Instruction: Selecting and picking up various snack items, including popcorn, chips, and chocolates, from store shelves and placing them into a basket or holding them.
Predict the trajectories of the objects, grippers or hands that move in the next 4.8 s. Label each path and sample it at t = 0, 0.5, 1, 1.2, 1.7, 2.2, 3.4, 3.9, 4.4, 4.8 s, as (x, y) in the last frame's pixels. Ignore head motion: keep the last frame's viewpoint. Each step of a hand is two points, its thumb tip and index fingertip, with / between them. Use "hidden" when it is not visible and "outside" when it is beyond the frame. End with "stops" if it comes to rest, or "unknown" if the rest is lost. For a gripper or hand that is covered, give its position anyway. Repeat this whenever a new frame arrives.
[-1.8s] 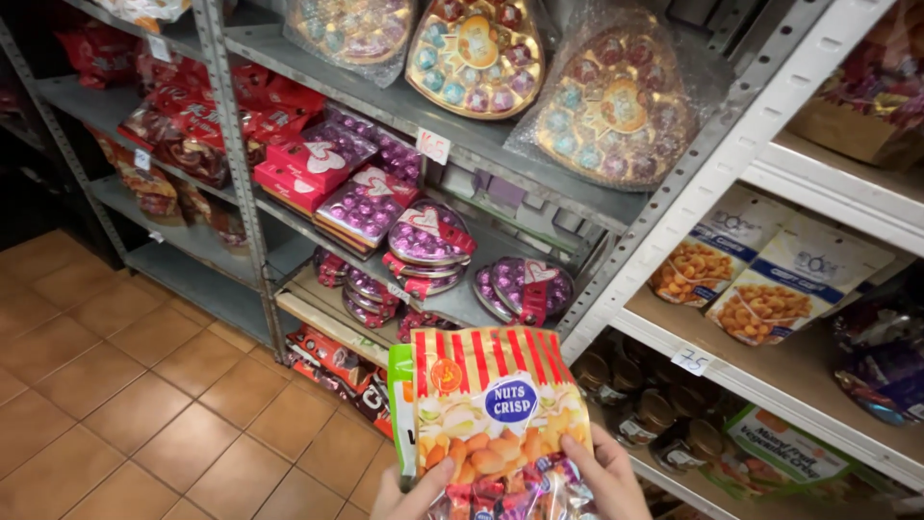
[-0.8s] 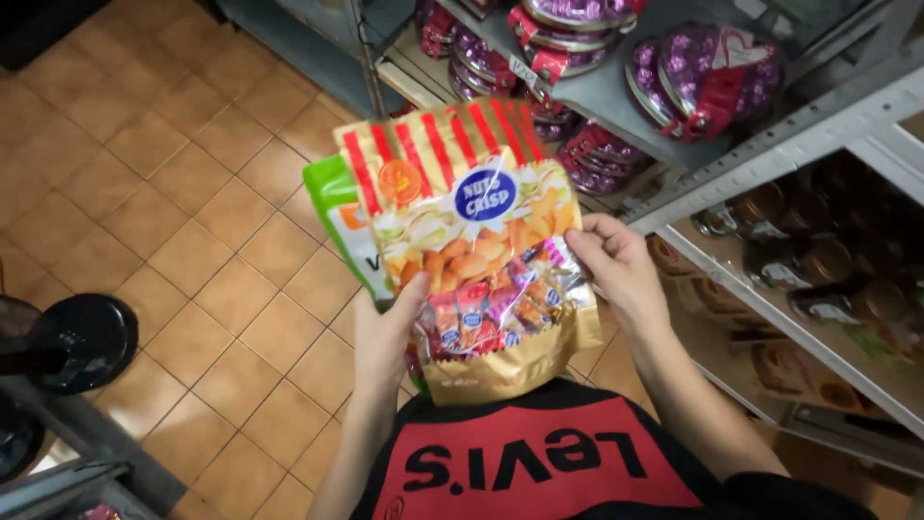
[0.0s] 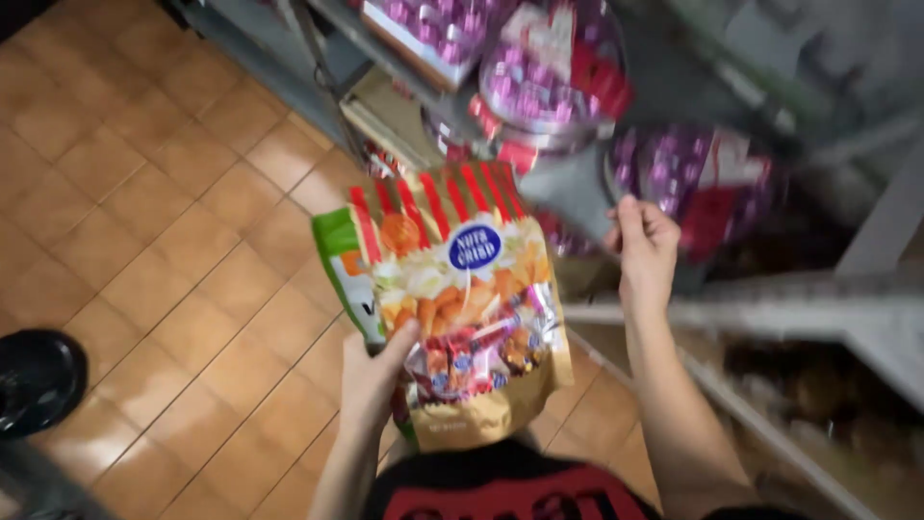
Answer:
Nuts Crisp bag and green snack pouch: (450, 300) (527, 247) (486, 217) (430, 214) (378, 192) (380, 196) (406, 205) (403, 209) (406, 216) (429, 229)
heart-shaped box of purple chocolates: (552, 65) (582, 112) (614, 163) (602, 186) (556, 165) (517, 192) (560, 218) (522, 194) (575, 124) (552, 89)
left hand: (411, 332)/(412, 351) (474, 266)/(461, 260) (426, 236)/(431, 233) (378, 228)/(385, 226) (350, 209)/(356, 193) (366, 210)/(377, 191) (370, 215)/(379, 197) (367, 215)/(376, 199) (370, 222)/(379, 205) (391, 236)/(395, 219)
right hand: (623, 212)/(613, 218) (619, 171)/(629, 160) (624, 206)/(618, 198) (640, 210)/(627, 205) (547, 258)/(552, 228) (500, 289)/(530, 245) (586, 295)/(522, 243) (614, 289)/(584, 257) (605, 195)/(622, 191) (579, 175)/(596, 176)

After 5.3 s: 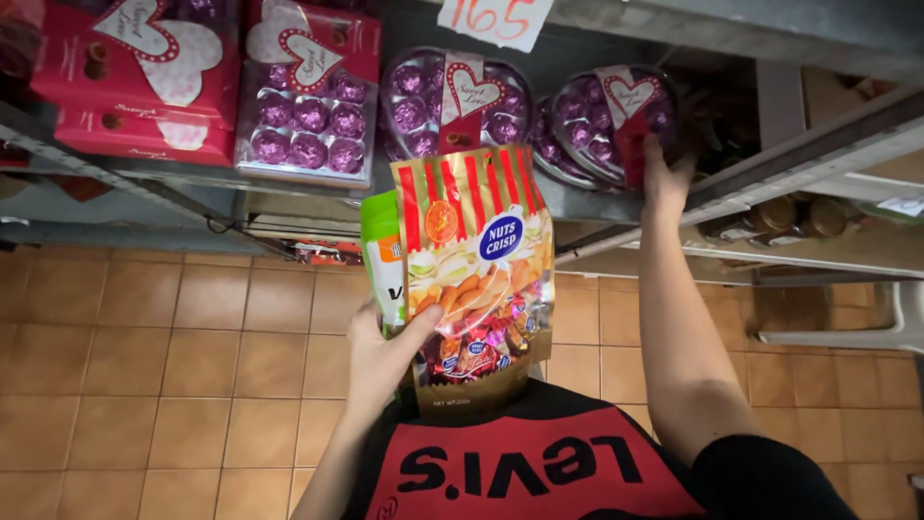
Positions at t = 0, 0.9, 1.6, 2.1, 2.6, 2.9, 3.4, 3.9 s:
Nuts Crisp bag and green snack pouch: (465, 277) (464, 279) (455, 279) (442, 289) (422, 189) (419, 202) (461, 285) (458, 267)
heart-shaped box of purple chocolates: (618, 123) (625, 137) (612, 170) (571, 230) (485, 341) (497, 323) (630, 188) (600, 131)
right hand: (653, 135)/(679, 128) (646, 175)/(668, 162) (645, 207)/(651, 179) (614, 246)/(614, 215) (590, 314)/(579, 251) (595, 275)/(579, 251) (689, 192)/(680, 177) (639, 131)/(665, 105)

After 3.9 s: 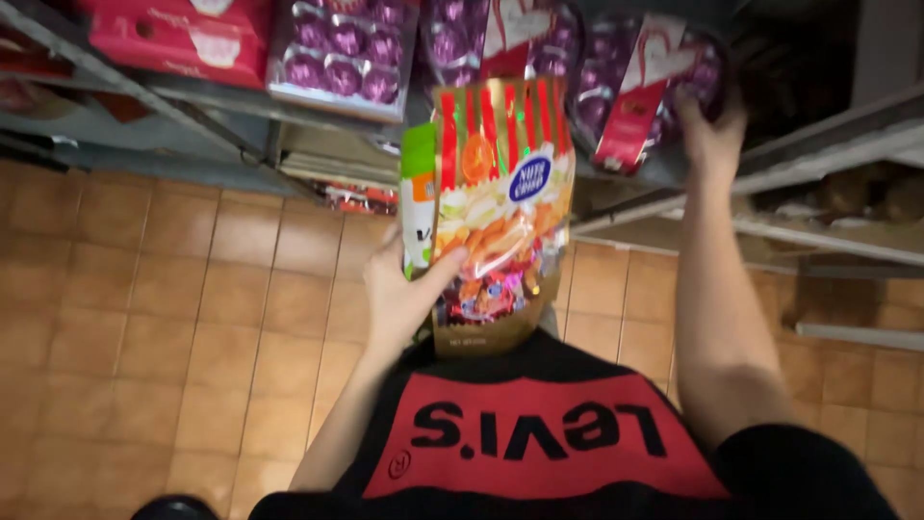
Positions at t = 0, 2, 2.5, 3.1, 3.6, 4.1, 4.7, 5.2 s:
Nuts Crisp bag and green snack pouch: (491, 217) (439, 107) outside hidden hidden outside (456, 180) (449, 253)
heart-shaped box of purple chocolates: (647, 87) hidden hidden (580, 146) stops
jar of mixed nuts with gold lid: hidden hidden hidden hidden hidden hidden outside (619, 182)
left hand: (458, 257)/(444, 232) (354, 208)/(333, 151) outside unknown

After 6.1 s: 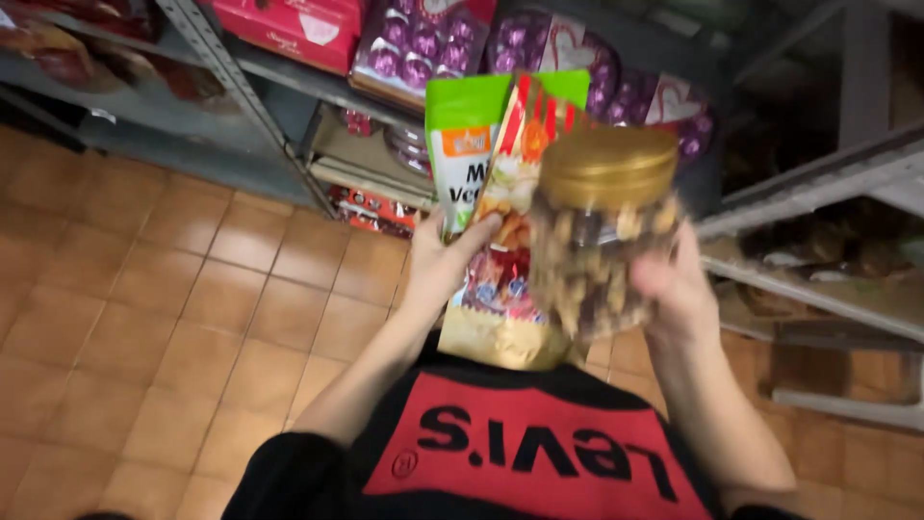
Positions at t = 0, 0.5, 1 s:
Nuts Crisp bag and green snack pouch: (498, 220) (516, 209) (514, 210)
jar of mixed nuts with gold lid: (603, 234) (648, 157) (632, 178)
right hand: (648, 222)/(665, 167) (651, 193)/(671, 127) (645, 195)/(659, 133)

